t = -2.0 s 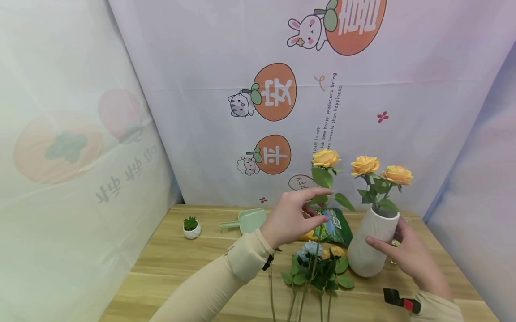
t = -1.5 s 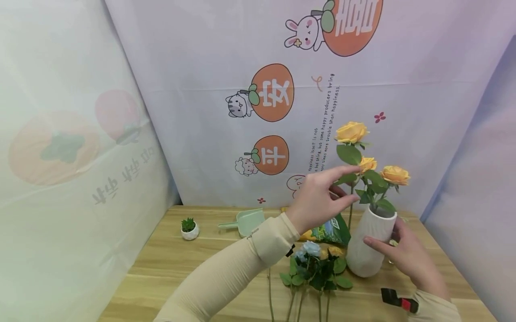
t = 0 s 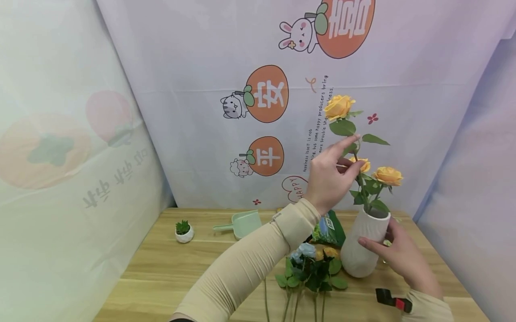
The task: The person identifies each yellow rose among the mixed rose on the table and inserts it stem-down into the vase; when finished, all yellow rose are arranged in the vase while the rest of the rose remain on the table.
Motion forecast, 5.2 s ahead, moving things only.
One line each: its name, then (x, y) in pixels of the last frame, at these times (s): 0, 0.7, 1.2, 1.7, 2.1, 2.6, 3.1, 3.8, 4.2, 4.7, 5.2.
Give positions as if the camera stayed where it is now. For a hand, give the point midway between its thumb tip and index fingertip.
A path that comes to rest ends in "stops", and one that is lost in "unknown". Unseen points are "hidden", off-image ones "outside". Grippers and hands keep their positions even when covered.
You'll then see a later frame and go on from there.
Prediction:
yellow rose: (348, 131) (347, 143) (345, 156) (343, 165) (344, 171) (354, 175) stops
left hand: (368, 150) (365, 160) (365, 171) (363, 182) (365, 190) (372, 199) (369, 199) (363, 202) (355, 216) (343, 244) (328, 275)

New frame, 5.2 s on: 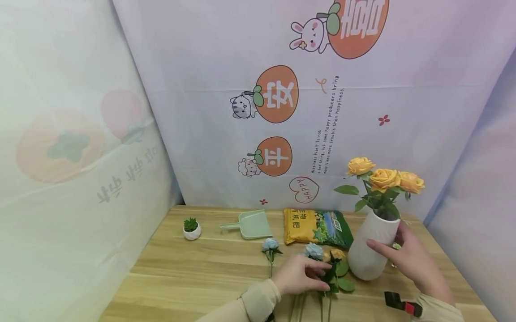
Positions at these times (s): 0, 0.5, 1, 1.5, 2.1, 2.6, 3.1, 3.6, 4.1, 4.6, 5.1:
yellow rose: (335, 273) (335, 273) (335, 273) (335, 273) (335, 273) (335, 272) (333, 269) (332, 268) (332, 267) (328, 258) (320, 251)
left hand: (335, 277) (328, 281) (337, 287) (341, 287) (352, 297) (348, 302) (349, 300) (347, 306) (342, 300) (340, 292) (332, 285)

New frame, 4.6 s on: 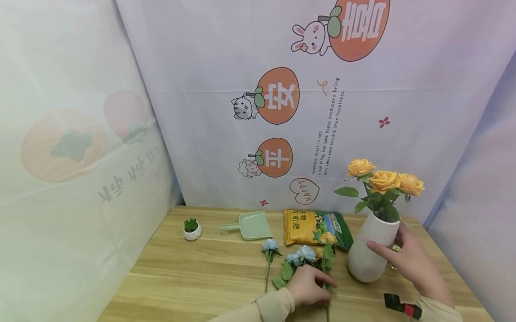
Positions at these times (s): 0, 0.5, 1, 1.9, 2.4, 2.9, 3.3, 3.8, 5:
yellow rose: (327, 259) (320, 252) (323, 250) (321, 243) (314, 233) (306, 217) (302, 197) (303, 183) (351, 154)
left hand: (339, 293) (331, 286) (330, 279) (327, 266) (323, 252) (317, 235) (316, 215) (323, 203) (373, 175)

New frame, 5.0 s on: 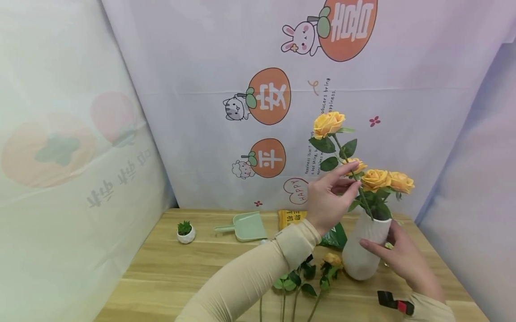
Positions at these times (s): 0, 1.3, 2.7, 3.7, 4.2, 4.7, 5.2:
yellow rose: (343, 154) (355, 180) (357, 184) stops
left hand: (364, 174) (376, 205) (365, 231) (324, 282) (324, 297) (327, 303) (333, 305)

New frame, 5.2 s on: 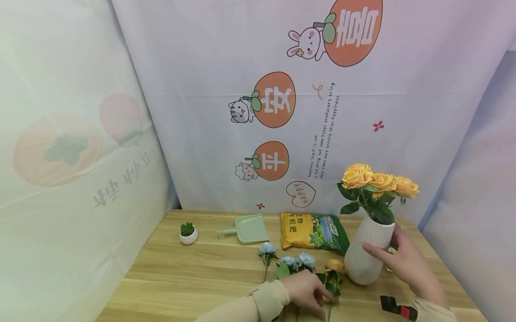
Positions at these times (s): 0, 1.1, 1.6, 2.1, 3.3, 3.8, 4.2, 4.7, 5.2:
yellow rose: (332, 284) (331, 286) (331, 287) (331, 288) (326, 281) (326, 285) (324, 282) (318, 276) (316, 255)
left hand: (335, 309) (334, 311) (335, 310) (333, 310) (331, 304) (331, 307) (331, 306) (329, 302) (326, 276)

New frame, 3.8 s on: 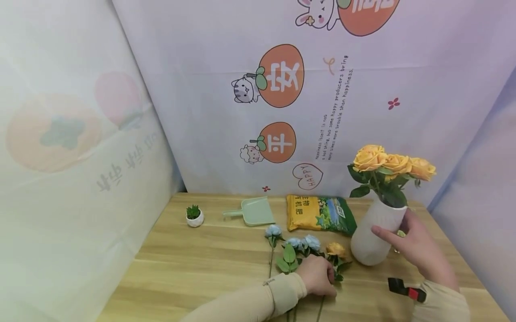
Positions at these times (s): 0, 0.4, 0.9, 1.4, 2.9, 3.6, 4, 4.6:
yellow rose: (333, 267) (331, 264) (325, 259) (323, 239) (353, 151) (366, 154) (376, 166) (377, 176)
left hand: (338, 289) (338, 287) (336, 284) (334, 260) (380, 160) (388, 166) (391, 180) (393, 195)

